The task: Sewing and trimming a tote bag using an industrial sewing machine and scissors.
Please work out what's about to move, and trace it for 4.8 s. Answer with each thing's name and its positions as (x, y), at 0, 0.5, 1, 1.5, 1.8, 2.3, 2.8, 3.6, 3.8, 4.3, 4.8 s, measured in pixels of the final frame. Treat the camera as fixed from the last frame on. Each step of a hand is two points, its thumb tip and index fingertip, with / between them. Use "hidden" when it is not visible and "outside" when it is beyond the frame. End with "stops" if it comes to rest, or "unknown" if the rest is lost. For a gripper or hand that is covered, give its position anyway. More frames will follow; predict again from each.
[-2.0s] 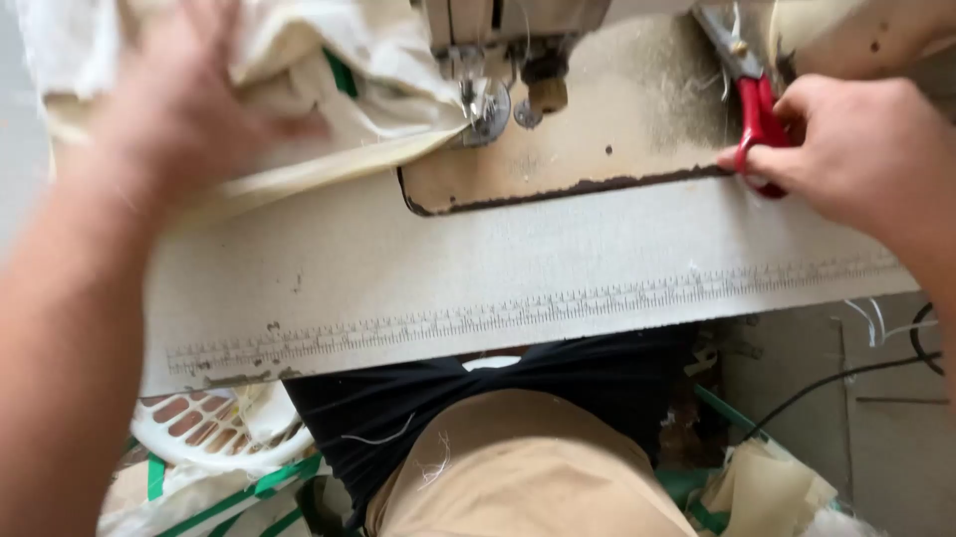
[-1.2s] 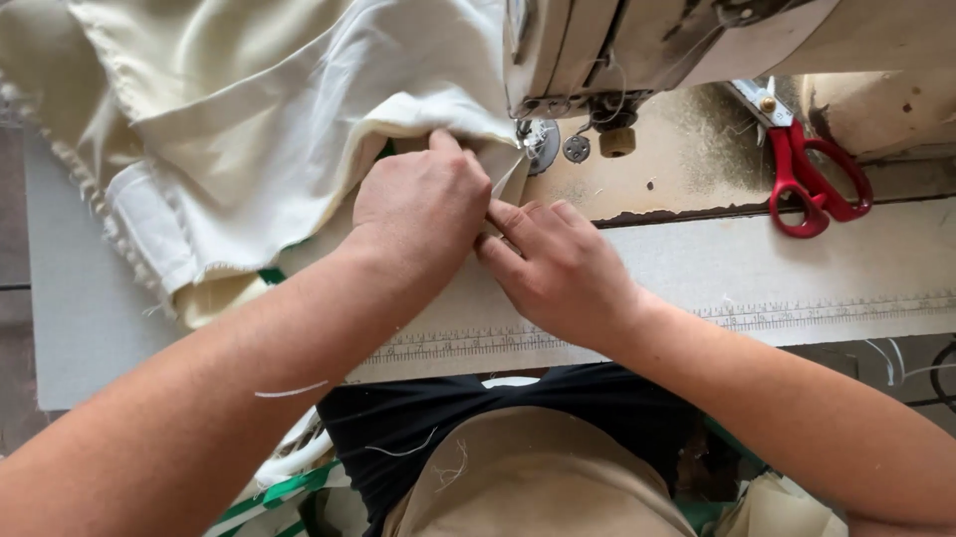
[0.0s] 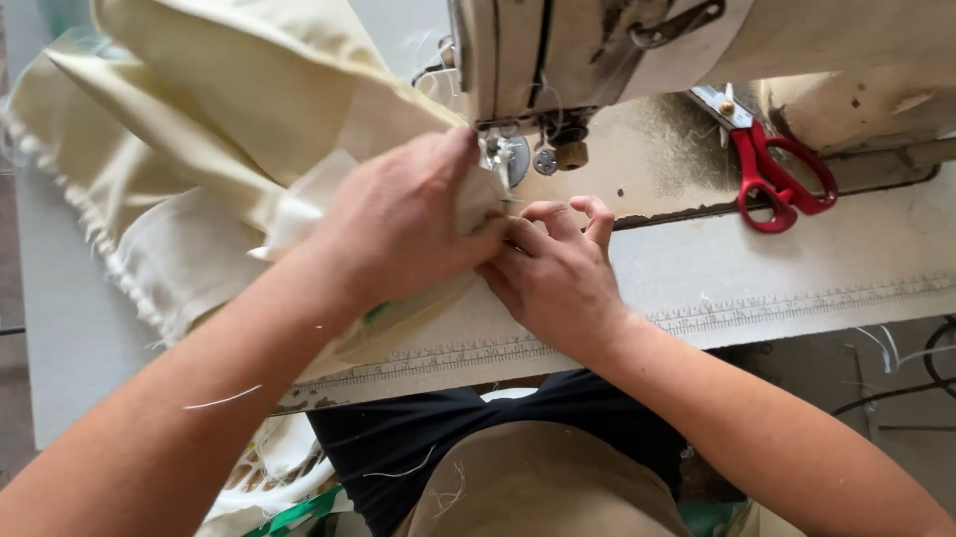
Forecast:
cream tote bag with green handles: (254, 164) (259, 173) (266, 186) (265, 190) (248, 199) (236, 262) (246, 294) (292, 275) (285, 274) (302, 316) (312, 298)
left hand: (499, 220)/(470, 170) (483, 245)/(480, 233) (489, 236)/(501, 209) (478, 219)/(500, 196) (470, 247)/(479, 140) (420, 448)/(342, 408) (129, 260)/(150, 240) (360, 284)/(289, 167) (374, 369)/(400, 340) (504, 436)/(523, 403) (495, 232)/(485, 232)
right hand: (481, 255)/(494, 256) (504, 265)/(510, 258) (502, 273)/(513, 258) (900, 178)/(931, 145) (624, 280)/(628, 245) (435, 406)/(427, 407) (476, 417)/(451, 422) (492, 395)/(479, 409) (491, 394)/(482, 411) (533, 321)/(523, 283) (516, 316)/(509, 318)

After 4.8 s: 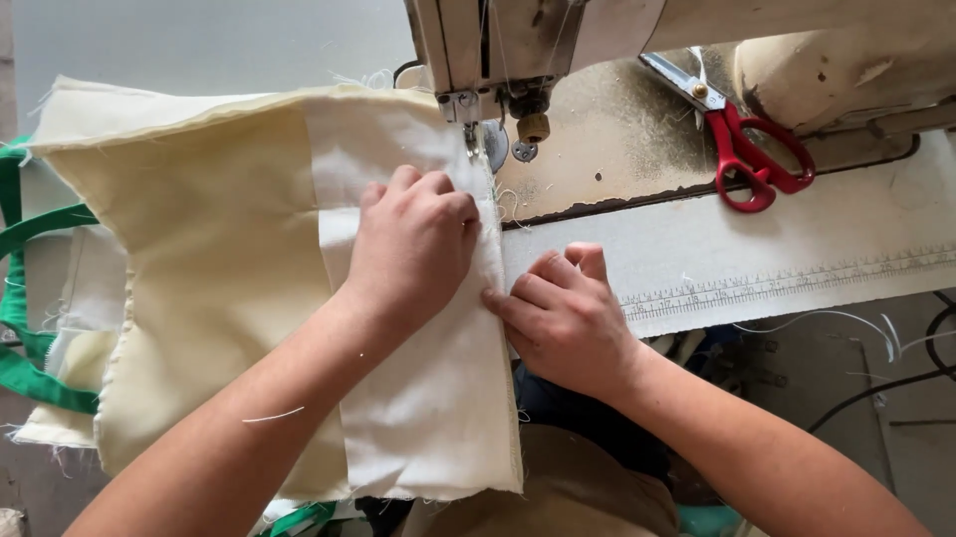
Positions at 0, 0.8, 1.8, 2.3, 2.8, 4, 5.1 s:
cream tote bag with green handles: (291, 283) (282, 277) (277, 256) (280, 234) (252, 246) (254, 254) (270, 244)
left hand: (473, 221)/(464, 221) (462, 259)/(468, 220) (476, 251)/(474, 214) (464, 264)/(478, 196) (240, 139)/(270, 79) (430, 437)/(408, 380) (391, 362)/(446, 309)
right hand: (490, 298)/(484, 300) (483, 298)/(474, 303) (483, 320)/(479, 230) (477, 281)/(464, 205) (425, 385)/(394, 333) (488, 378)/(482, 395) (493, 359)/(500, 383)

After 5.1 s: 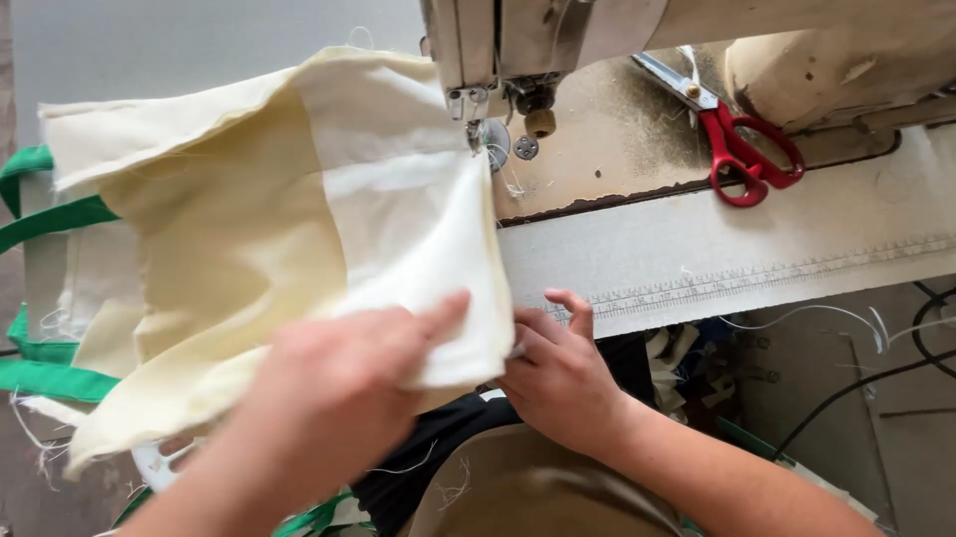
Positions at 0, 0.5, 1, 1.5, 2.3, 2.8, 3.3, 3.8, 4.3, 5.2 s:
cream tote bag with green handles: (284, 239) (295, 248) (294, 252) (294, 250) (279, 192) (282, 216) (223, 223) (261, 204) (214, 260) (264, 248)
left hand: (403, 352)/(458, 300) (463, 367)/(470, 358) (469, 255)/(477, 217) (489, 286)/(483, 219) (392, 376)/(369, 208) (62, 358)/(59, 335) outside (320, 298)/(318, 307) (378, 434)/(393, 394) (377, 335)/(380, 313)
right hand: (499, 352)/(507, 376) (498, 367)/(515, 318) (510, 338)/(498, 329) (518, 348)/(501, 329) (491, 261)/(503, 262) (410, 337)/(394, 266) (434, 336)/(444, 298) (445, 338)/(453, 303) (462, 361)/(455, 369) (503, 371)/(490, 376)

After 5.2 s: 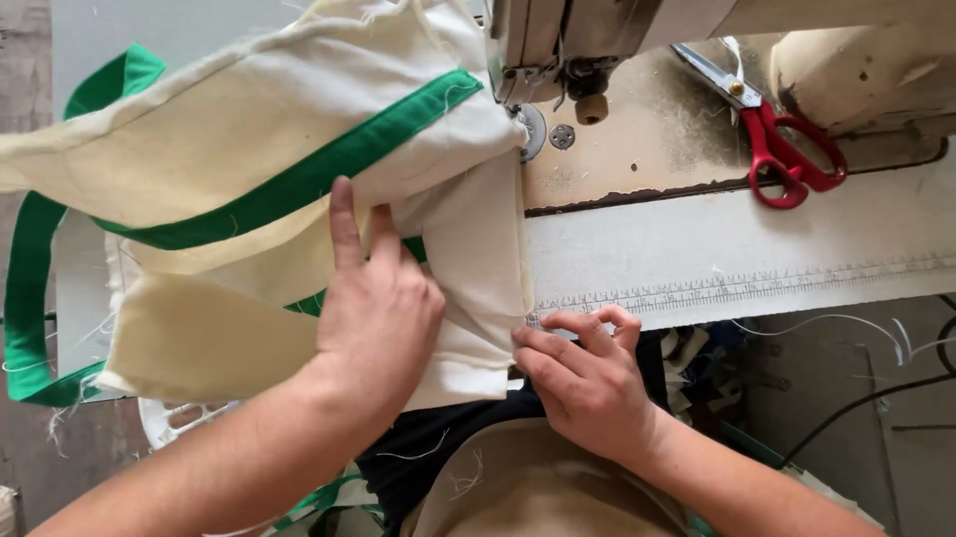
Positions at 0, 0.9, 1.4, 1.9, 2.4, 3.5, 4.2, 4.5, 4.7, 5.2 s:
cream tote bag with green handles: (299, 216) (297, 206) (294, 180) (316, 192) (336, 185) (335, 180) (350, 160) (350, 156) (357, 158) (338, 173)
left hand: (403, 312)/(405, 290) (483, 310)/(458, 234) (456, 286)/(437, 140) (413, 90)/(397, 85) (417, 77)/(403, 99) (437, 115)/(436, 76) (511, 247)/(537, 231) (525, 260)/(518, 256) (540, 291)/(526, 290) (414, 302)/(450, 287)
right hand: (532, 353)/(517, 358) (472, 295)/(494, 205) (479, 304)/(504, 226) (521, 343)/(510, 330) (529, 347)/(520, 329) (532, 203)/(557, 148) (545, 227)/(546, 182) (562, 264)/(539, 246) (543, 281)/(546, 262) (519, 313)/(516, 318)

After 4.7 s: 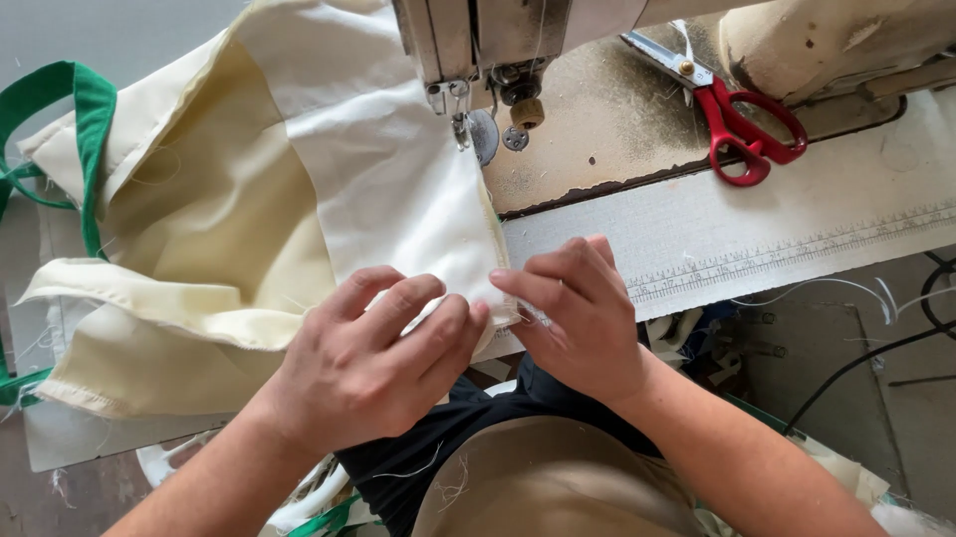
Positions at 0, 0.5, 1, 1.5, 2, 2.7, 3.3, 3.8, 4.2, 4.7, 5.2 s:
cream tote bag with green handles: (276, 201) (272, 211) (271, 209) (269, 209) (269, 210) (247, 158) (232, 176) (262, 191) (271, 195) (255, 192) (255, 193)
left hand: (483, 317)/(471, 316) (372, 332)/(409, 311) (459, 288)/(476, 247) (473, 293)/(463, 236) (475, 300)/(466, 235) (465, 240)/(455, 157) (431, 229)/(425, 233) (455, 252)/(467, 229) (456, 248)/(465, 244) (453, 216)/(463, 195) (465, 241)/(466, 180)
right hand: (499, 297)/(497, 279) (482, 330)/(479, 336) (484, 327)/(480, 332) (488, 325)/(488, 334) (486, 334)/(491, 337) (474, 262)/(479, 259) (443, 330)/(416, 298) (487, 323)/(469, 330) (497, 320)/(484, 328) (473, 261)/(480, 245) (482, 280)/(481, 219)

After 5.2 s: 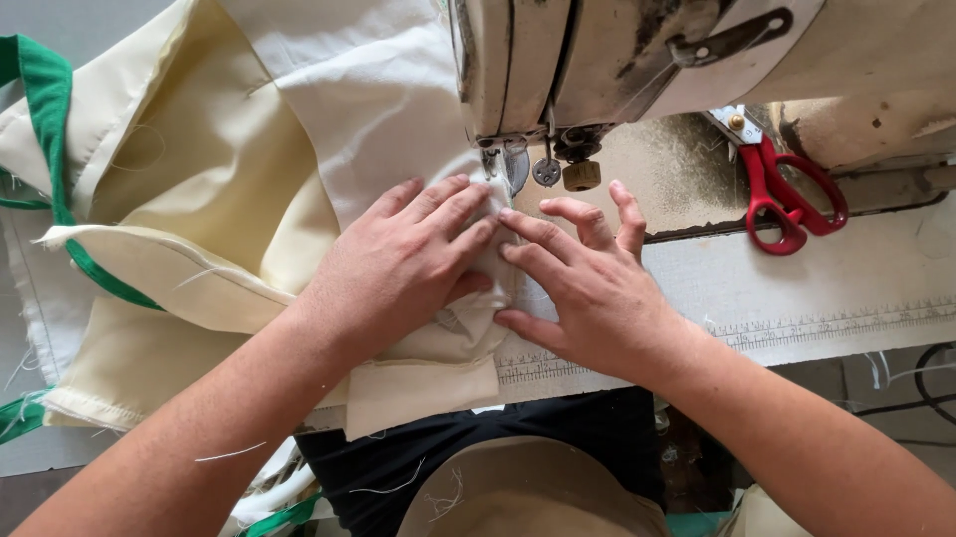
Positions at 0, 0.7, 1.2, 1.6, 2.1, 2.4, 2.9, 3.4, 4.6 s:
cream tote bag with green handles: (261, 201) (249, 164) (265, 184) (266, 184) (265, 184) (265, 184) (269, 176) (251, 176) (248, 165)
left hand: (485, 276)/(495, 211) (483, 260)/(481, 180) (471, 245)/(444, 258) (470, 262)/(479, 244) (469, 258)/(465, 264) (473, 243)/(467, 242) (476, 277)/(488, 271) (492, 243)/(476, 189) (485, 245)/(477, 171)
right hand: (497, 318)/(505, 254) (484, 289)/(490, 183) (495, 328)/(489, 289) (499, 329)/(497, 304) (498, 332)/(500, 309) (494, 303)/(491, 306) (515, 304)/(511, 300) (497, 230)/(500, 191) (500, 226)/(501, 163)

